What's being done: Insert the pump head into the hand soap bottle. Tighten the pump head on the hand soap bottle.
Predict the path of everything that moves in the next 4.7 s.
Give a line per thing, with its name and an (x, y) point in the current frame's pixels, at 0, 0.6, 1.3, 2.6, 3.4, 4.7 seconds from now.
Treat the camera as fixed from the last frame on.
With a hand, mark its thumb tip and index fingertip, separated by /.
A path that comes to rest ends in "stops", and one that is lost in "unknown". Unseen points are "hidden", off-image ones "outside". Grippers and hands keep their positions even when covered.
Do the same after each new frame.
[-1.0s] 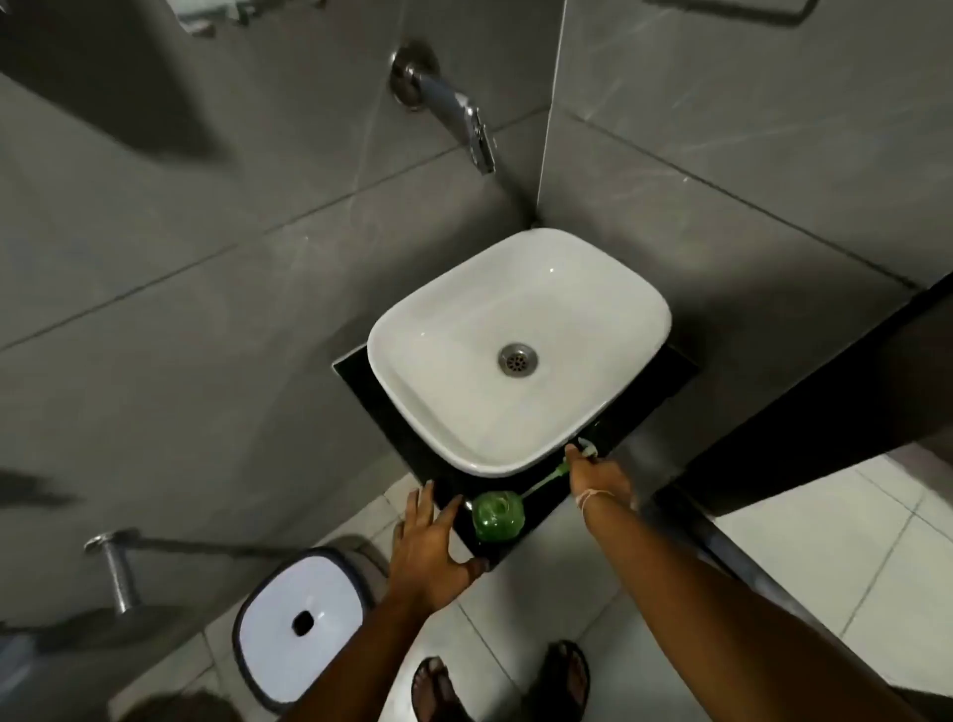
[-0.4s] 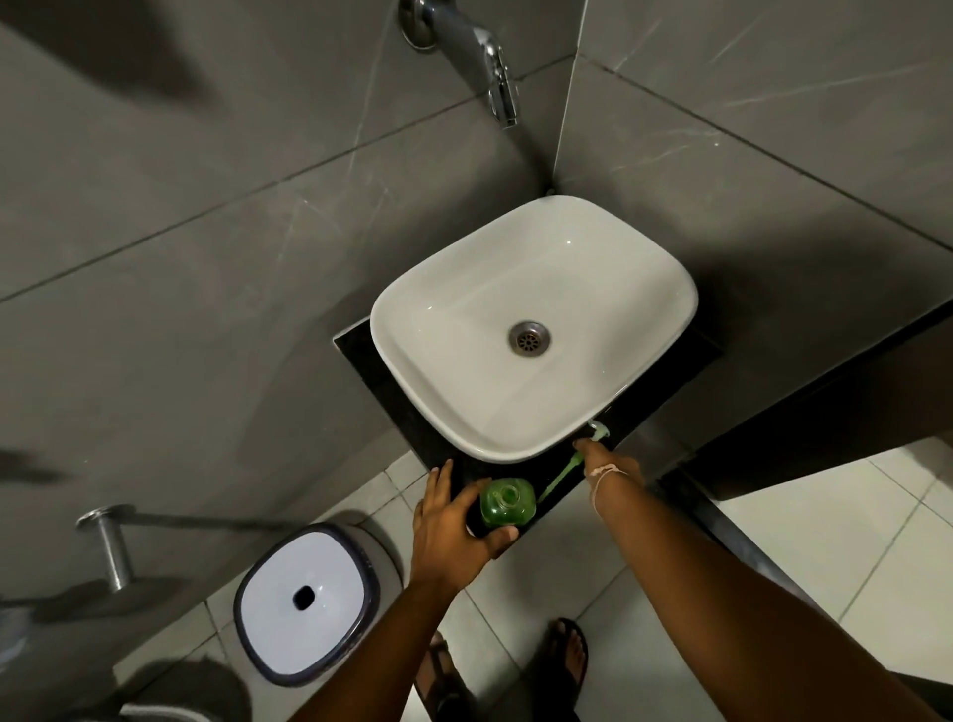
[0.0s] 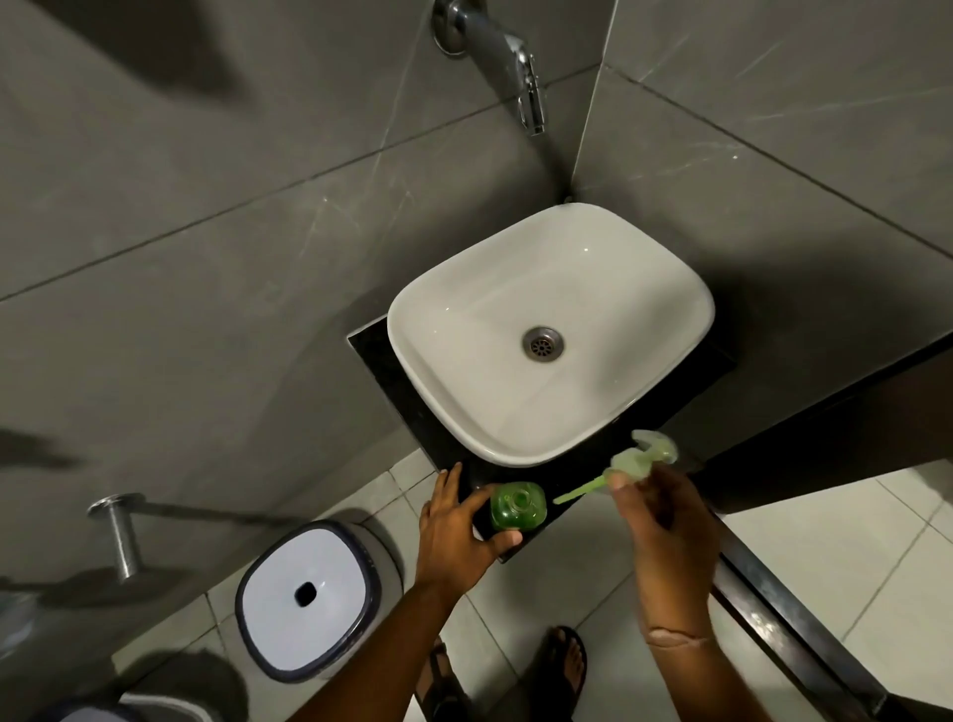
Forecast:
pale soap pump head with tube: (637, 459) (528, 484) (521, 493) (524, 504) (518, 495) (525, 496)
right hand: (615, 478)/(625, 470) (517, 506)/(534, 476) (501, 510)/(531, 501) (504, 518)/(523, 480) (500, 513)/(520, 480) (508, 515)/(518, 478)

